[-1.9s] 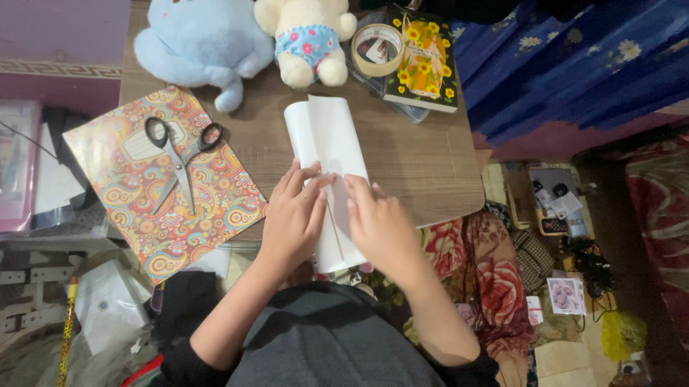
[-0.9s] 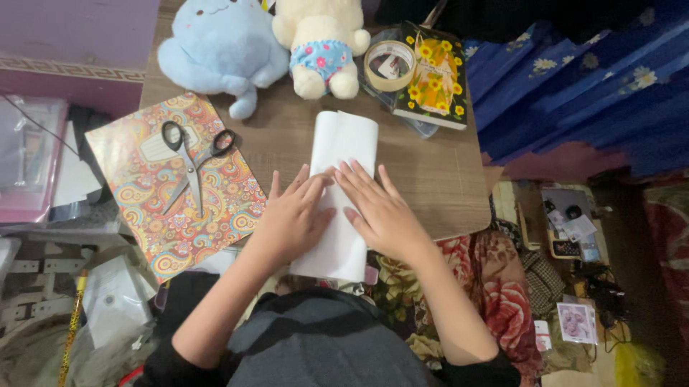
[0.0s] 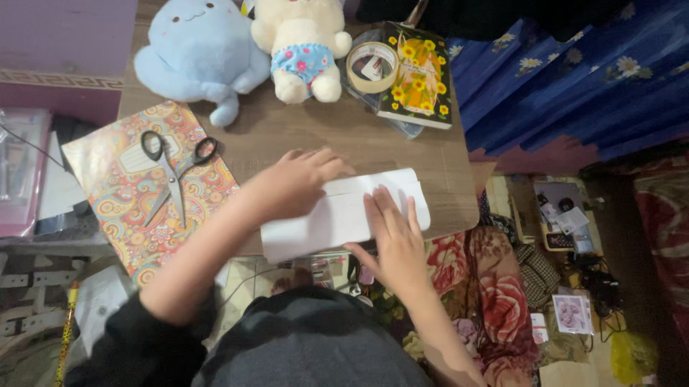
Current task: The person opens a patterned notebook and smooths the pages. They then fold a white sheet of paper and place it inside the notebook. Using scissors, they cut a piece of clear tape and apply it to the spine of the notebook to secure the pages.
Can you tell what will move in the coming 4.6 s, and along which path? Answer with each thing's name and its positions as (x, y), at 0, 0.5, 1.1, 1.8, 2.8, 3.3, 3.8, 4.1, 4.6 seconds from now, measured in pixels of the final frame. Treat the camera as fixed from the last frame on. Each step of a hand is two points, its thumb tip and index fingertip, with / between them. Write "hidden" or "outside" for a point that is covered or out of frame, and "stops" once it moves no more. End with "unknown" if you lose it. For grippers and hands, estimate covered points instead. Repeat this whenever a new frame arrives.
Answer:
white sheet with paisley-patterned reverse: (344, 213) (337, 208) (339, 207) (337, 206) (341, 207) (341, 206) (321, 209) (344, 206) (347, 210)
black-handled scissors: (173, 177) (173, 177) (173, 177) (173, 177) (173, 177) (173, 177) (181, 178) (183, 139) (377, 188)
left hand: (324, 193)/(348, 166) (359, 242)/(348, 208) (352, 240)/(349, 208) (355, 241)/(353, 207) (352, 244)/(357, 207) (360, 249)/(361, 222) (363, 247)/(362, 220) (365, 244)/(361, 208) (365, 251)/(358, 239)
right hand: (344, 246)/(372, 194) (360, 239)/(373, 189) (358, 203)/(357, 188) (338, 181)/(335, 175) (334, 177)/(335, 172) (202, 152)/(141, 145) (232, 158)/(188, 145) (253, 131)/(214, 99) (392, 229)/(416, 196)

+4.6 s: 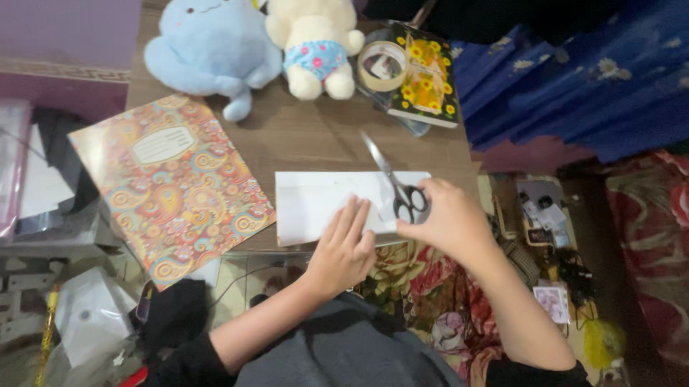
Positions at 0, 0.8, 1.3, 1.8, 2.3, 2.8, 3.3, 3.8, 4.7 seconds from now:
black-handled scissors: (394, 183) (377, 195) stops
roll of beige tape: (383, 66) (383, 66) (392, 72) (379, 185) (377, 196) (373, 202) (375, 203) (361, 197) (328, 202)
left hand: (370, 246)/(364, 235) (365, 249)/(371, 228) (357, 235)/(338, 216) (399, 214)/(393, 199) (397, 239)/(381, 227) (397, 245)/(377, 234) (396, 245)/(380, 234) (382, 235)/(364, 231) (326, 211)/(309, 191)
right hand: (398, 225)/(420, 193) (386, 135)/(402, 97) (384, 112)/(399, 100) (406, 223)/(412, 209) (400, 222)/(409, 214) (403, 219)/(409, 217) (400, 227)/(411, 211) (398, 186)/(407, 187) (360, 161)/(364, 158)

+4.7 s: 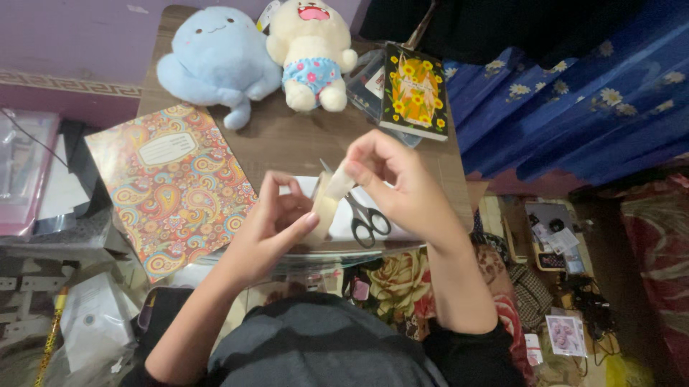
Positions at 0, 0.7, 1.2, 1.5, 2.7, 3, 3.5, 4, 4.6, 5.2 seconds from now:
black-handled scissors: (355, 206) (355, 206) (355, 206) (363, 209) (408, 210) (436, 220) (418, 215) (469, 195) (442, 199) (438, 171)
roll of beige tape: (320, 210) (311, 222) (317, 228) (305, 224) (323, 194) (345, 196) (348, 199) (305, 177) (230, 177) (201, 203)
short piece of beige tape: (341, 181) (326, 183) (349, 183) (331, 174) (345, 151) (372, 151) (381, 156) (328, 127) (223, 124) (152, 148)
left hand: (316, 217)/(301, 197) (322, 221)/(320, 194) (326, 232)/(346, 200) (318, 222)/(337, 185) (336, 191)/(355, 154) (356, 196)/(379, 156) (364, 198)/(392, 152) (319, 180)/(336, 134) (241, 173)/(234, 125) (190, 196)/(145, 140)
right hand: (348, 169)/(352, 166) (327, 176)/(329, 174) (366, 174)/(358, 147) (376, 226)/(389, 202) (391, 241)/(404, 204) (431, 258)/(447, 212) (435, 243)/(437, 209) (443, 215)/(477, 201) (431, 221)/(443, 210) (388, 323)/(378, 314)

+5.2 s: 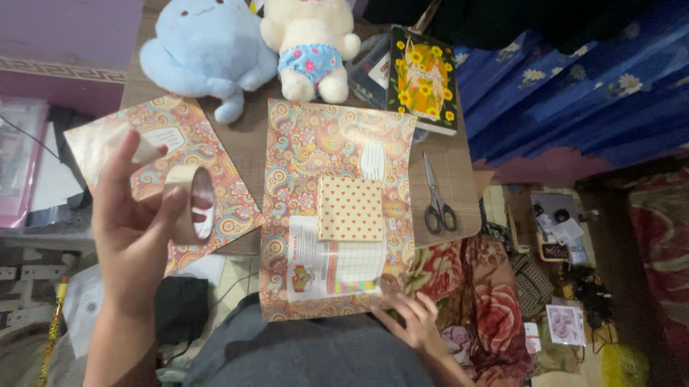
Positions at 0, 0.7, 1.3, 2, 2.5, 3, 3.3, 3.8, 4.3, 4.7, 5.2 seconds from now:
white sheet with paisley-patterned reverse: (338, 211) (340, 201) (343, 197) (347, 198) (348, 201) (345, 199) (345, 202) (350, 214) (346, 215) (348, 216) (350, 209)
roll of beige tape: (191, 204) (210, 175) (273, 170) (291, 181) (287, 174) (290, 172) (289, 169) (300, 165) (311, 177) (314, 172) (312, 170)
short piece of beige tape: (138, 147) (247, 200) (319, 162) (351, 184) (346, 153) (352, 152) (354, 152) (371, 174) (393, 205) (396, 199) (392, 195)
left hand: (180, 197)/(130, 139) (328, 240)/(269, 184) (347, 218)/(335, 153) (363, 238)/(366, 180) (358, 222)/(350, 158) (360, 224)/(353, 160) (358, 221)/(358, 157) (359, 214)/(369, 177) (353, 215)/(382, 200) (355, 217)/(376, 202) (351, 218)/(371, 198)
right hand: (387, 319)/(377, 310) (400, 203)/(405, 199) (376, 197)/(381, 185) (367, 207)/(352, 178) (365, 207)/(351, 182) (349, 137)/(349, 109) (366, 141)/(370, 137) (376, 195)/(365, 187) (370, 203)/(355, 193) (383, 223)/(370, 212) (371, 238)/(373, 215)

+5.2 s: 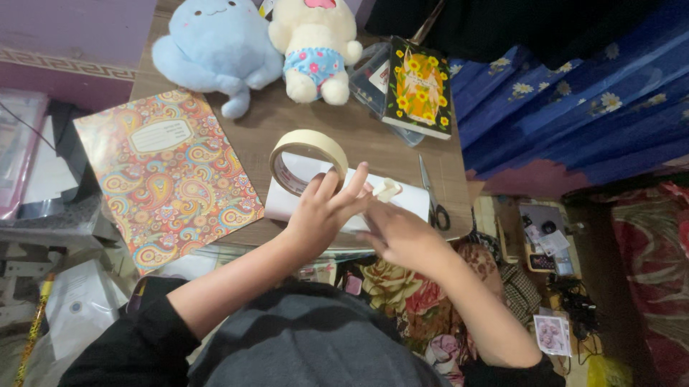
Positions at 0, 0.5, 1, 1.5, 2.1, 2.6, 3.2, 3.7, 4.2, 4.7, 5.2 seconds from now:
roll of beige tape: (308, 162) (273, 146) (288, 134) (296, 135) (319, 134) (323, 137) (322, 138) (325, 141) (326, 144) stops
short piece of beige tape: (386, 190) (337, 143) (359, 124) (367, 138) (391, 148) (400, 161) (412, 162) (417, 204) (385, 205) stops
left hand: (345, 212)/(366, 192) (340, 216)/(349, 144) (351, 193)/(367, 126) (354, 209)/(375, 141) (354, 210)/(398, 148) (356, 201)/(403, 162) (356, 201)/(400, 164) (362, 208)/(378, 176) stops
right hand: (364, 232)/(367, 210) (360, 235)/(360, 192) (360, 235)/(361, 195) (364, 228)/(365, 203) (373, 219)/(386, 204) (414, 182)/(423, 159) (414, 161)/(421, 158) (411, 208)/(415, 212) (383, 218)/(389, 216) (377, 219)/(383, 216) (373, 218)/(378, 210)

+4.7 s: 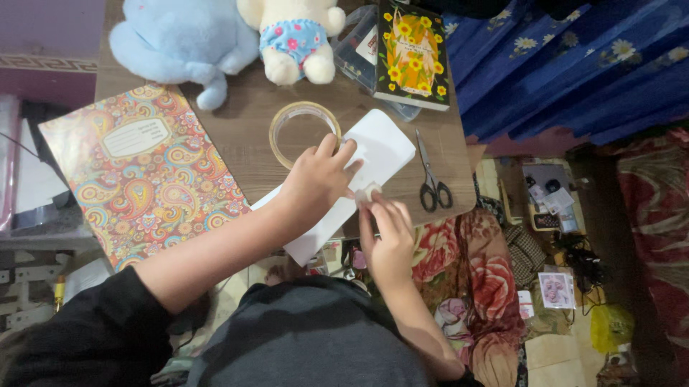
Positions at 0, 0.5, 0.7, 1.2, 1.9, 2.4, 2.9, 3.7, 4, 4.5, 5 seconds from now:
white sheet with paisley-patterned reverse: (337, 185) (336, 185) (336, 185) (336, 186) (333, 186) (331, 186) (332, 185) (327, 187) (325, 188) (328, 180) (320, 167)
roll of beige tape: (305, 134) (305, 135) (304, 136) (304, 140) (300, 155) (300, 154) (298, 153) (253, 137) (235, 131) (245, 139) (243, 138)
short piece of beige tape: (368, 193) (368, 193) (368, 193) (368, 195) (361, 196) (365, 194) (362, 193) (351, 203) (351, 202) hidden hidden
left hand: (351, 197)/(359, 158) (351, 196)/(358, 158) (350, 196)/(359, 158) (351, 197)/(359, 159) (350, 197)/(359, 160) (346, 200)/(359, 165) (346, 199)/(356, 162) (324, 150)/(344, 99) (225, 127)/(223, 65) (219, 136)/(229, 109) (267, 154)/(258, 123)
right hand: (364, 207)/(370, 204) (360, 207)/(364, 199) (357, 210)/(361, 197) (363, 220)/(363, 196) (371, 205)/(378, 185) (359, 207)/(380, 174) (378, 189)/(407, 142) (363, 202)/(352, 189) (357, 216)/(349, 188) (366, 189)/(353, 177) (338, 162)/(340, 156)

